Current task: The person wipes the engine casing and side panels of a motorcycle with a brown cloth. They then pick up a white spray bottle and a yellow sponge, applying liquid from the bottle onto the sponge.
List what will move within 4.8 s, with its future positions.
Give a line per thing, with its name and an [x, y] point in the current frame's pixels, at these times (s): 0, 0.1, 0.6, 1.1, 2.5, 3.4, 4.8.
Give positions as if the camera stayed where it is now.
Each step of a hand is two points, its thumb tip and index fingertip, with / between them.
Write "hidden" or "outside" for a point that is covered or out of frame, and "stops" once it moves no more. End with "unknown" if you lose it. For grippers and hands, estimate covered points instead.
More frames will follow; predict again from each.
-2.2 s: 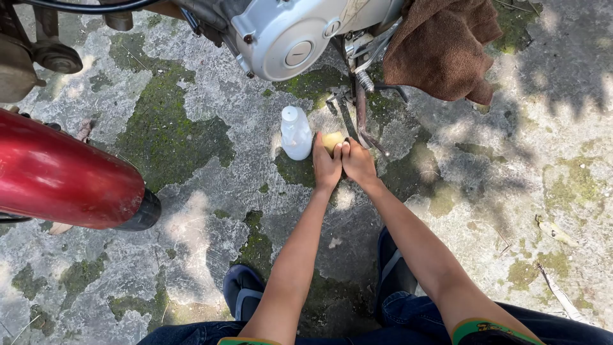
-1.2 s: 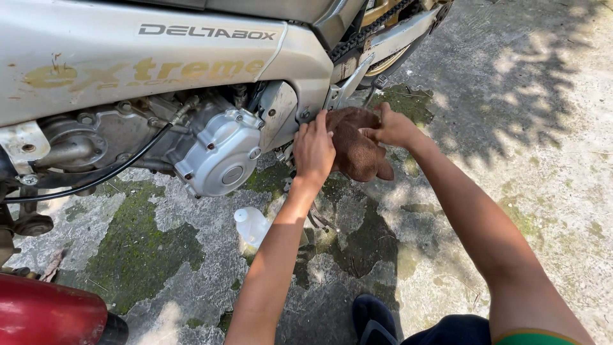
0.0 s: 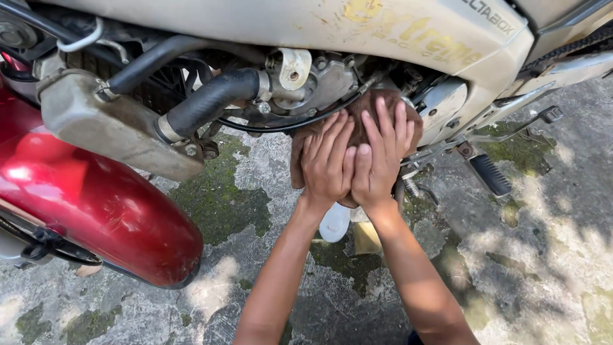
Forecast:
brown cloth: [358, 134] [357, 133] [356, 134] [352, 142] [366, 155] [384, 134] [382, 93]
left hand: [351, 148]/[353, 118] [352, 149]/[355, 123] [357, 144]/[358, 119] [358, 156]/[349, 128] [347, 201]/[350, 172] [367, 184]/[356, 148] [359, 143]/[340, 124]
right hand: [359, 146]/[362, 109] [363, 149]/[366, 112] [363, 145]/[378, 114] [371, 132]/[359, 110] [344, 181]/[369, 145] [372, 154]/[372, 118] [363, 136]/[350, 114]

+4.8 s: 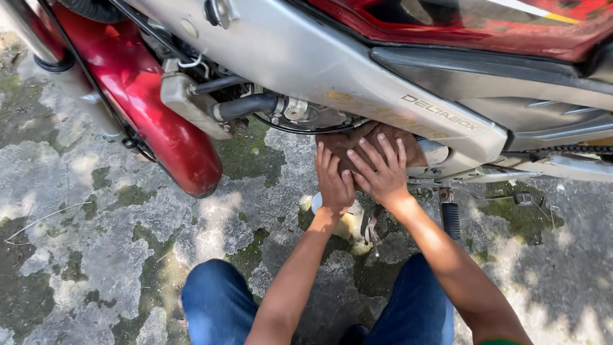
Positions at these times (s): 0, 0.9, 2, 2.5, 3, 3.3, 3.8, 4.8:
brown cloth: [369, 149] [376, 160] [377, 157] [385, 158] [378, 161] [373, 161] [374, 158] [376, 172]
left hand: [346, 172]/[340, 155] [350, 177]/[355, 155] [363, 177]/[356, 149] [361, 176]/[355, 149] [358, 177]/[349, 148] [356, 184]/[352, 160] [357, 175]/[351, 149] [374, 185]/[377, 168]
right hand: [353, 168]/[348, 151] [356, 176]/[379, 156] [360, 149]/[386, 138] [354, 150]/[374, 135] [344, 153]/[370, 137] [353, 175]/[370, 155] [359, 172]/[378, 149] [368, 187]/[389, 171]

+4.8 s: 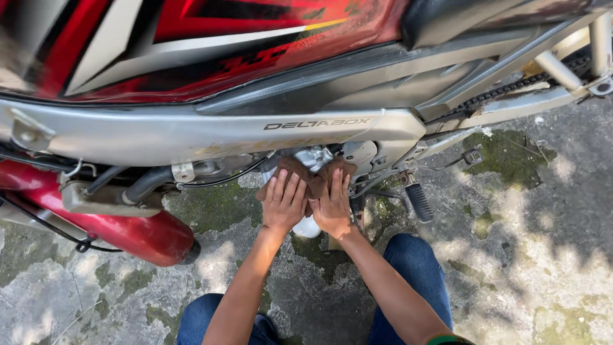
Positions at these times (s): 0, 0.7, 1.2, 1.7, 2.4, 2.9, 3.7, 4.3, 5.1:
brown cloth: [308, 180] [344, 174] [320, 191] [298, 188] [293, 198] [291, 191] [271, 209] [242, 190] [232, 182]
left hand: [308, 195]/[305, 178] [341, 197]/[351, 177] [309, 217]/[326, 199] [285, 213]/[269, 204] [290, 216]/[272, 205] [277, 216]/[263, 195] [268, 222]/[264, 206] [248, 189]/[242, 172] [244, 173]/[246, 157]
right hand: [309, 195]/[322, 175] [340, 183]/[364, 165] [321, 196]/[331, 181] [302, 199]/[308, 178] [295, 205]/[295, 197] [275, 202]/[269, 180] [256, 225]/[253, 211] [237, 208]/[231, 192] [251, 204]/[252, 186]

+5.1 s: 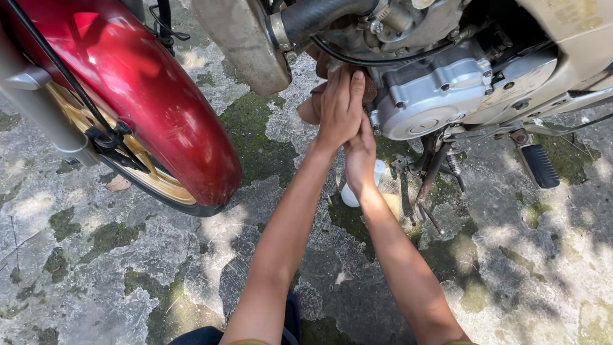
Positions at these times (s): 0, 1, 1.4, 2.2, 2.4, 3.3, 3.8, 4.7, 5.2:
brown cloth: [330, 96] [332, 99] [332, 92] [357, 102] [356, 105] [359, 115] [369, 131] [436, 125] [471, 89]
left hand: [361, 77]/[360, 60] [346, 71]/[347, 63] [337, 101]/[337, 97] [366, 108]/[360, 85] [366, 107]/[360, 95] [348, 113]/[352, 105] [360, 129]/[367, 124] [383, 133]/[406, 129] [412, 127]/[411, 144]
right hand: [349, 132]/[355, 105] [358, 109]/[342, 96] [350, 132]/[344, 114] [375, 131]/[359, 117] [373, 129]/[357, 117] [366, 146]/[363, 127] [390, 151]/[393, 138] [429, 135]/[457, 118] [424, 97]/[467, 59]

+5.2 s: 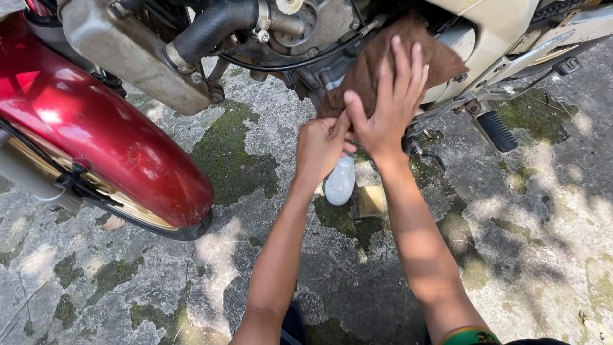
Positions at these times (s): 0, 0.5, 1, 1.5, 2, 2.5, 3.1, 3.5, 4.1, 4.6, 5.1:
brown cloth: [393, 75] [405, 67] [395, 60] [396, 73] [387, 80] [360, 104] [376, 72] [395, 59] [389, 57] [385, 57] [381, 72]
left hand: [350, 121]/[354, 137] [368, 109]/[368, 70] [348, 113]/[335, 71] [367, 118]/[347, 72] [345, 116]/[329, 86] [301, 117]/[303, 98] [317, 112]/[316, 88] [327, 110]/[326, 83] [325, 110]/[324, 81] [314, 111]/[319, 82] [309, 111]/[316, 81]
right hand: [349, 92]/[382, 48] [356, 81]/[359, 55] [347, 60]/[356, 44] [384, 61]/[397, 39] [359, 105]/[363, 70] [334, 141]/[321, 120] [363, 68]/[376, 37] [403, 48]/[412, 28] [407, 40]/[428, 16] [401, 39]/[422, 15] [389, 61]/[396, 40]

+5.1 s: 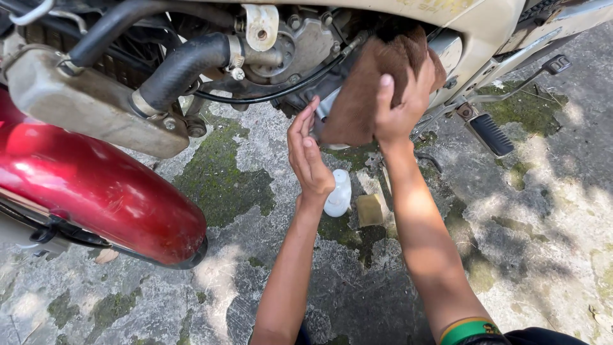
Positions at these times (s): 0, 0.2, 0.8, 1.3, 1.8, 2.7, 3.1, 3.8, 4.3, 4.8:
brown cloth: [375, 88] [354, 110] [354, 96] [356, 97] [357, 96] [354, 104] [366, 89] [362, 95] [368, 91] [359, 108]
left hand: [304, 137]/[309, 105] [301, 135]/[308, 105] [285, 128]/[301, 104] [271, 129]/[298, 102] [275, 129]/[300, 102] [287, 131]/[308, 98] [294, 132]/[310, 98] [297, 132]/[311, 101] [296, 136]/[312, 103] [358, 152]/[318, 107]
right hand: [384, 77]/[388, 54] [322, 148]/[322, 110] [334, 108]/[343, 89] [339, 116]/[345, 85] [339, 126]/[333, 90] [332, 154]/[325, 122] [359, 100]/[360, 72] [344, 126]/[345, 90] [366, 89]/[362, 58] [341, 156]/[332, 129]

